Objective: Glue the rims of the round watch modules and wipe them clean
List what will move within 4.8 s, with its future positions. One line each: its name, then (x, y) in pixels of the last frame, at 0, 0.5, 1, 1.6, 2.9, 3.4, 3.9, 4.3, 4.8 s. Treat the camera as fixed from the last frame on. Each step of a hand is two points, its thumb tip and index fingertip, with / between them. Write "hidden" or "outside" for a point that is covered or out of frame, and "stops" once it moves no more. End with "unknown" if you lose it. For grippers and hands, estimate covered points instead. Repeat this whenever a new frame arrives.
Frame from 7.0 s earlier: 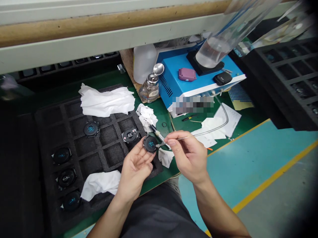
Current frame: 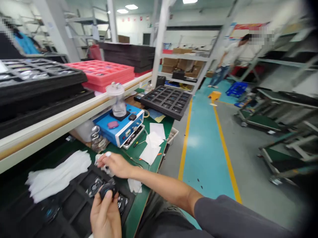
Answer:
round black watch module: (108, 192) (112, 197) (114, 195) (114, 194) (117, 195) stops
glue syringe: (105, 157) (125, 160) (132, 165) (134, 164) (128, 174) (127, 174) (134, 167) (139, 163) (139, 164)
left hand: (110, 187)/(105, 185) (115, 196)/(112, 192) (119, 194)/(114, 191) (119, 194)/(113, 192) (123, 194)/(117, 191) (123, 193)/(118, 190) stops
right hand: (101, 154)/(100, 161) (129, 149)/(131, 156) (144, 145)/(143, 169) (147, 142)/(145, 167) (135, 153)/(138, 176) (134, 153)/(138, 175) (140, 149)/(144, 167) (147, 148)/(150, 164) (144, 148)/(150, 164)

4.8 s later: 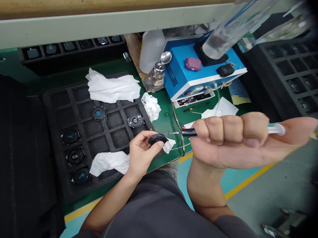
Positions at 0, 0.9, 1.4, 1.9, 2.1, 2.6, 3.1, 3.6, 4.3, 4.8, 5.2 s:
round black watch module: (157, 139) (157, 138) (158, 139) (159, 139) (159, 139) (152, 143) (94, 148) (101, 136) (105, 139) stops
round black watch module: (98, 113) (98, 113) (98, 113) (98, 113) (98, 113) (98, 113) (98, 113) (98, 113) (91, 116) (51, 153) (61, 164)
glue syringe: (230, 132) (236, 131) (220, 133) (213, 133) (220, 132) (163, 103) (162, 122) (164, 124) stops
white wiping cloth: (109, 163) (109, 163) (109, 163) (109, 163) (109, 163) (109, 163) (109, 163) (109, 163) (109, 163) (123, 162) (132, 154)
left hand: (165, 141)/(159, 137) (163, 141)/(158, 132) (164, 141)/(160, 133) (164, 140)/(161, 133) (164, 141)/(161, 134) (157, 145)/(149, 139) (104, 147)/(93, 144) (105, 137)/(95, 130) (99, 119)/(90, 118) (53, 154)/(47, 152) (64, 165)/(57, 164)
right hand: outside/(247, 143) outside/(249, 146) (317, 121)/(238, 147) (289, 116)/(227, 145) (302, 119)/(240, 144) (172, 97)/(161, 104) (172, 130)/(167, 129) (173, 132)/(170, 131) (141, 170)/(135, 171) (126, 167)/(127, 169) (128, 160)/(129, 154)

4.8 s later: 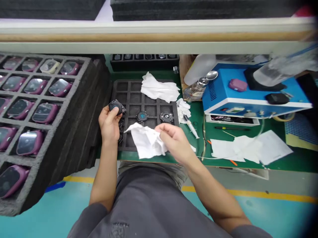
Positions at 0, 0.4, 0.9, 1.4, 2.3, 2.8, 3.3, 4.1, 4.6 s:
round black watch module: (116, 108) (119, 115) (118, 116) (118, 116) (120, 115) (120, 116) (118, 117) (148, 123) (178, 131)
white wiping cloth: (147, 140) (153, 140) (145, 131) (161, 139) (155, 145) (157, 142) (146, 140) (224, 131) (190, 135)
left hand: (119, 108)/(114, 107) (122, 115)/(117, 115) (121, 116)/(116, 116) (121, 117)/(116, 116) (123, 116)/(119, 117) (122, 116)/(118, 117) (121, 117)/(118, 117) (150, 124)/(149, 122) (182, 133)/(178, 130)
right hand: (155, 134)/(153, 138) (154, 135)/(156, 133) (153, 120)/(153, 126) (141, 120)/(145, 127) (163, 138)/(165, 142) (158, 131)/(161, 135) (141, 144)/(146, 146) (230, 129)/(238, 127) (205, 134)/(205, 132)

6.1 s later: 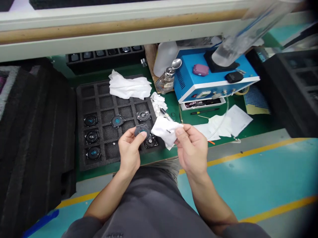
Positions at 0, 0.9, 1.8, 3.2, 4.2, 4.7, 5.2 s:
round black watch module: (142, 133) (148, 135) (148, 135) (149, 137) (142, 133) (147, 135) (150, 142)
white wiping cloth: (166, 131) (164, 133) (167, 126) (161, 133) (158, 139) (176, 126) (164, 130)
left hand: (148, 131)/(143, 130) (153, 135)/(145, 135) (153, 135)/(147, 135) (154, 138)/(154, 133) (146, 136)/(144, 130) (153, 135)/(145, 129) (156, 141)/(152, 140)
right hand: (177, 129)/(174, 132) (168, 134)/(168, 132) (179, 126)/(174, 128) (158, 142)/(157, 141) (172, 121)/(163, 123) (179, 128)/(178, 129) (162, 141)/(162, 141)

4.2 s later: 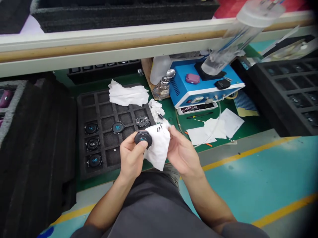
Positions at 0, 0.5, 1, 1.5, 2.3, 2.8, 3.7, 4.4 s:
round black watch module: (144, 139) (148, 140) (152, 147) (152, 149) (150, 149) (146, 141) (156, 150) (154, 138)
white wiping cloth: (158, 144) (175, 131) (164, 135) (165, 136) (165, 138) (164, 135) (161, 137) (165, 141)
left hand: (148, 141)/(145, 135) (154, 140)/(146, 135) (157, 146)/(153, 145) (158, 148)/(156, 146) (158, 151)/(163, 147) (149, 143)/(147, 138) (163, 151)/(164, 150) (159, 140)/(151, 137)
right hand: (171, 126)/(163, 128) (178, 132)/(177, 134) (163, 145)/(163, 146) (165, 146)/(165, 149) (164, 147)/(165, 150) (178, 130)/(177, 132) (171, 140)/(169, 140) (176, 133)/(168, 133)

